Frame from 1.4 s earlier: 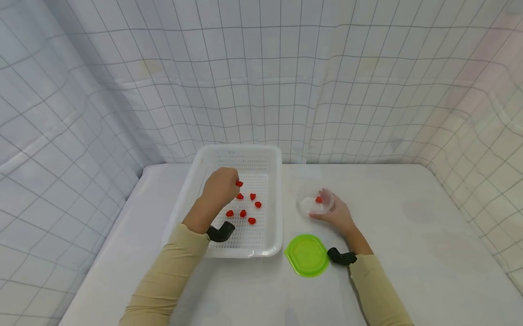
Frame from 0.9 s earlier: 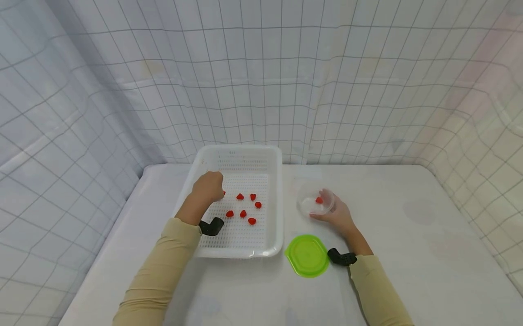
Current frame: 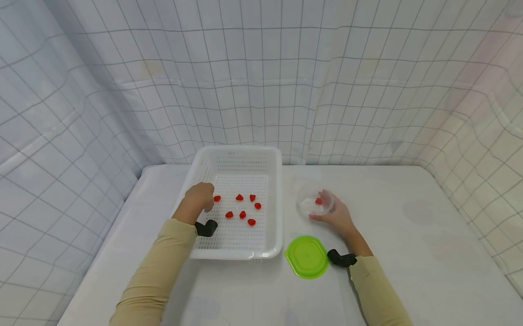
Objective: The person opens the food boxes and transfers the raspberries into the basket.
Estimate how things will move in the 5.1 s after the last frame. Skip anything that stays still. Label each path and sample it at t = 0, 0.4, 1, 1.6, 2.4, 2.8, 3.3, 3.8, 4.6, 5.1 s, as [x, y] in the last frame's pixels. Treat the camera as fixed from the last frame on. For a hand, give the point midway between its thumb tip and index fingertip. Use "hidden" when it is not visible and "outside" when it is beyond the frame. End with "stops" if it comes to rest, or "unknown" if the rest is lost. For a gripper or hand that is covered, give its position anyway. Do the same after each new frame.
red raspberry: hidden hidden hidden hidden hidden hidden hidden hidden [316, 200] [301, 180]
left hand: [201, 203] [202, 200] [247, 180] [284, 182] [308, 198] [309, 205] [313, 206] [309, 209] [306, 199] [292, 179]

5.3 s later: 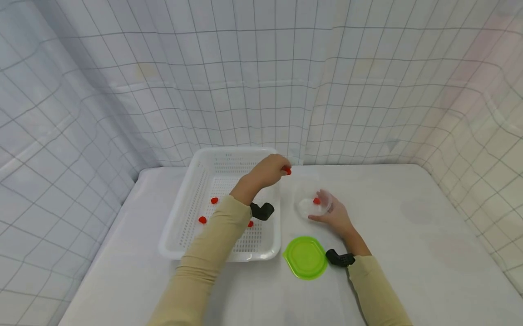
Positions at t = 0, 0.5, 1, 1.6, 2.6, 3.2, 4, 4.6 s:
red raspberry: [288, 171] [271, 167] [259, 172] [258, 182] [258, 187] stops
left hand: [280, 171] [262, 166] [250, 173] [249, 182] [266, 154] [300, 173] [310, 195] [314, 198]

